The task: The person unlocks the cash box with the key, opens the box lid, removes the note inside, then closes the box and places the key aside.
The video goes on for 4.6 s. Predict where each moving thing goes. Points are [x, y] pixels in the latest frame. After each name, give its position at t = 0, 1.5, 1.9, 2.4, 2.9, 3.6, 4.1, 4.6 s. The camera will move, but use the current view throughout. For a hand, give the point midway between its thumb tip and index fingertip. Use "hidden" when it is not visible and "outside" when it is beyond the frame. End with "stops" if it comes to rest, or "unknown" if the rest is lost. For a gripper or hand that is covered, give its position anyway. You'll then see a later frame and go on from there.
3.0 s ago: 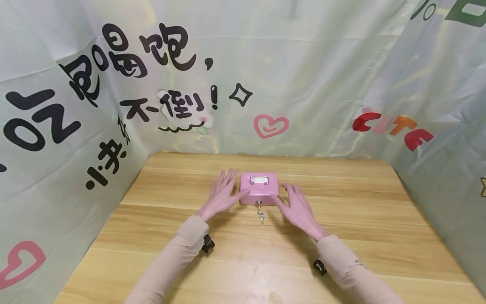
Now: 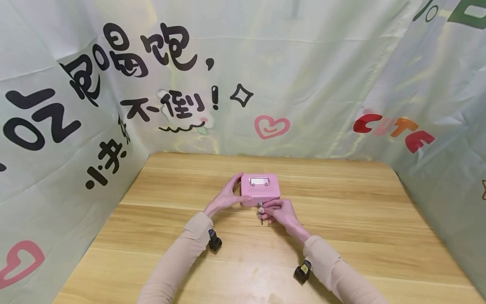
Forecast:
left hand: [251, 187] [251, 188] [251, 189] [249, 191] [248, 186] [248, 174] stops
right hand: [268, 209] [278, 192] [277, 192] [279, 192] [279, 185] [284, 174] stops

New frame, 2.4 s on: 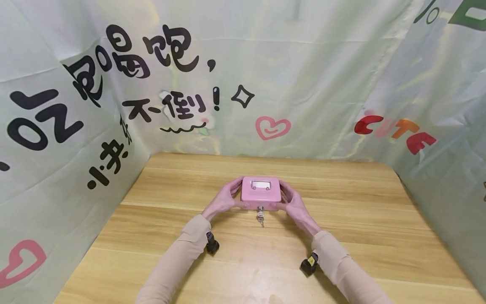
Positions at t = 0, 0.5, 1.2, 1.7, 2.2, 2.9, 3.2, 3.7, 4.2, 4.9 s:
left hand: [249, 192] [249, 187] [249, 175] [247, 171] [248, 172] [249, 175] [252, 180] [254, 189] stops
right hand: [280, 193] [280, 186] [285, 175] [285, 172] [285, 172] [285, 175] [284, 180] [276, 185] [264, 190] [258, 194]

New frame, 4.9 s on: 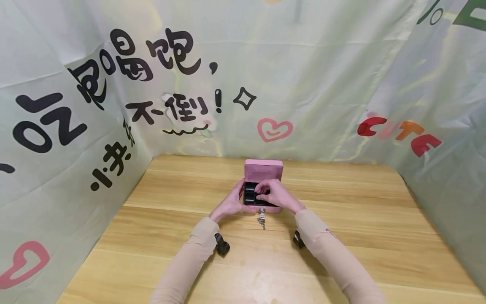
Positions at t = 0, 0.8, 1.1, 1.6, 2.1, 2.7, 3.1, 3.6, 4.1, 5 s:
black coin tray: [262, 194] [262, 194] [262, 194] [262, 194] [263, 192] [270, 189] [279, 190] [300, 192] [310, 193] [308, 194]
right hand: [260, 196] [261, 198] [262, 198] [261, 196] [262, 194] [270, 193] [280, 195] [300, 195] [310, 196] [308, 197]

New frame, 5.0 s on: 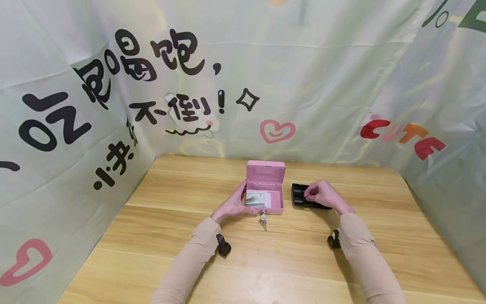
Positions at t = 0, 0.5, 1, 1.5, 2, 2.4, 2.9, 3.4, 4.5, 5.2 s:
folded green banknote: [256, 198] [256, 198] [256, 198] [256, 198] [256, 198] [256, 198] [256, 198] [256, 199] [258, 196] [265, 192]
right hand: [310, 199] [310, 199] [309, 200] [309, 198] [293, 191] [278, 191] [268, 191] [264, 193] [265, 191] [272, 188]

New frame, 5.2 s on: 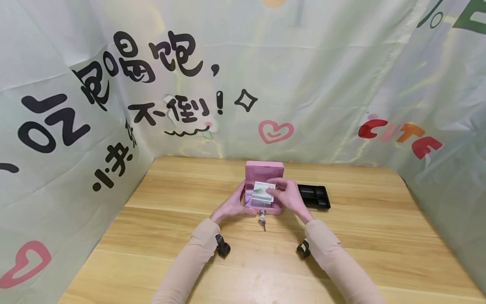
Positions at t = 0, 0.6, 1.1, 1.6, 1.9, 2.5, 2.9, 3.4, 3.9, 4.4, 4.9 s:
folded green banknote: [264, 193] [274, 193] [289, 201] [300, 210] [304, 214] [306, 219] stops
right hand: [271, 188] [282, 189] [297, 197] [306, 205] [311, 209] [311, 214] [312, 216] [312, 216] [313, 213] [313, 212] [317, 206]

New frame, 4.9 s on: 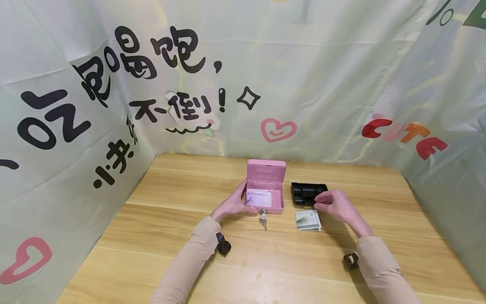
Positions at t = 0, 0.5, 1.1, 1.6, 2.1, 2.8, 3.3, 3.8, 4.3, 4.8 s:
right hand: [319, 206] [308, 197] [285, 191] [269, 187] [262, 189] [261, 194] [262, 196] [261, 193] [264, 194] [267, 192]

